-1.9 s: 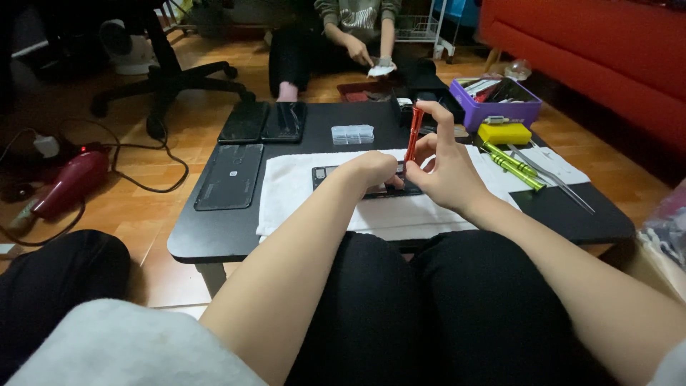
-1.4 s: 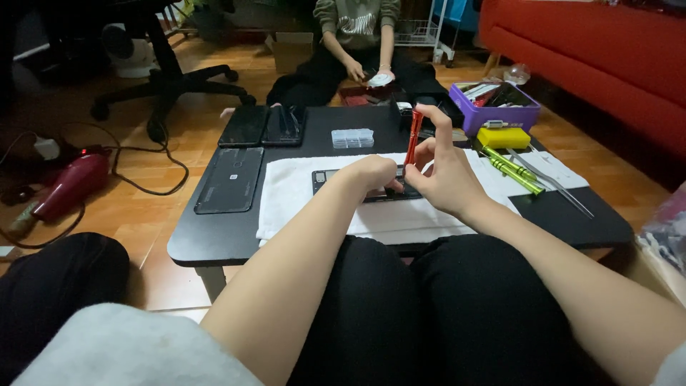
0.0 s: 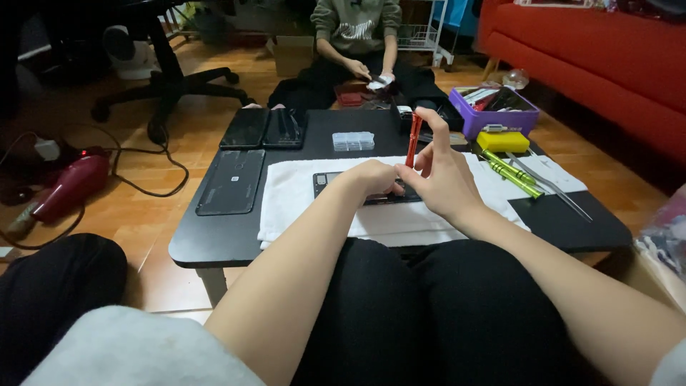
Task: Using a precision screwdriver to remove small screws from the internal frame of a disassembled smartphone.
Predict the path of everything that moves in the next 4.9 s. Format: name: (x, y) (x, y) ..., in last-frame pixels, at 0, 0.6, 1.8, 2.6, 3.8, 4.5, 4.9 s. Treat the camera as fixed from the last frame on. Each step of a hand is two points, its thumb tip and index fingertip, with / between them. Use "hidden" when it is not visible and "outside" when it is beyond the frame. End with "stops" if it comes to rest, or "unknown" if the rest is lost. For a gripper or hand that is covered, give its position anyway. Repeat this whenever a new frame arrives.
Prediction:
red precision screwdriver: (413, 145) (415, 144) (418, 143) (417, 143) (421, 147) (418, 148) (444, 156)
right hand: (399, 168)/(420, 109) (401, 166)/(424, 110) (404, 165)/(429, 110) (404, 169)/(429, 109) (406, 167)/(432, 115) (407, 170)/(427, 118) (433, 164)/(475, 120)

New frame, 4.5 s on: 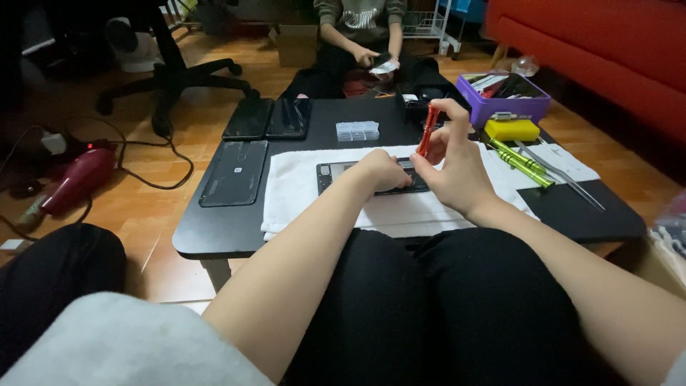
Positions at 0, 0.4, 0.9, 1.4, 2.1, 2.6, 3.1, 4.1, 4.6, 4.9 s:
red precision screwdriver: (426, 134) (453, 142) (454, 153) (461, 150) (458, 152) (462, 148) (461, 148) (474, 147) (470, 142) (469, 143)
left hand: (403, 180)/(399, 176) (400, 181)/(402, 172) (403, 183)/(404, 179) (401, 185)/(401, 177) (341, 128)/(344, 127) (346, 129)/(351, 113) (343, 129)/(350, 119) (338, 131)/(346, 122) (397, 161)/(400, 147) (410, 175)/(406, 161)
right hand: (414, 156)/(436, 102) (440, 151)/(485, 105) (439, 159)/(485, 128) (449, 151)/(495, 132) (444, 152)/(488, 129) (448, 149)/(492, 122) (447, 151)/(492, 122) (458, 140)/(450, 153) (454, 138)/(448, 156) (451, 139)/(448, 157)

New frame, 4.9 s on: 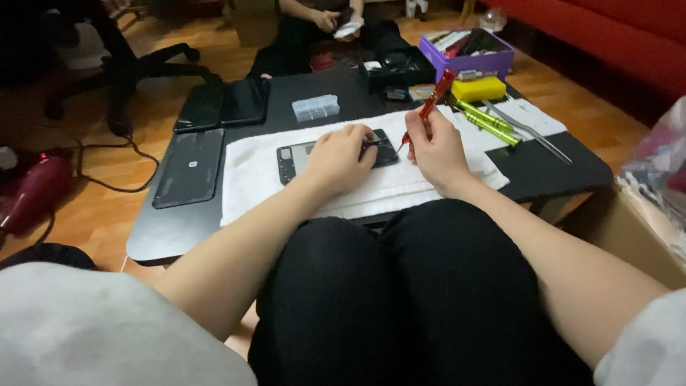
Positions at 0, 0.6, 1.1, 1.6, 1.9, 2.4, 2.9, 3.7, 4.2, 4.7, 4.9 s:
red precision screwdriver: (426, 110) (417, 113) (403, 108) (394, 106) (395, 106) (392, 108) (397, 105) (411, 112) stops
left hand: (373, 151)/(368, 138) (373, 155)/(368, 141) (373, 156)/(370, 142) (371, 155)/(368, 140) (371, 154)/(370, 139) (381, 174)/(389, 160) (387, 180)/(389, 165) (385, 180)/(390, 164) stops
right hand: (407, 108)/(407, 128) (395, 117)/(399, 136) (377, 123)/(393, 136) (376, 122)/(390, 144) (382, 121)/(386, 141) (380, 130)/(384, 135) (389, 133)/(391, 119) (400, 139)/(395, 138) (390, 126)/(399, 147) (394, 124)/(393, 117) (395, 127)/(401, 108)

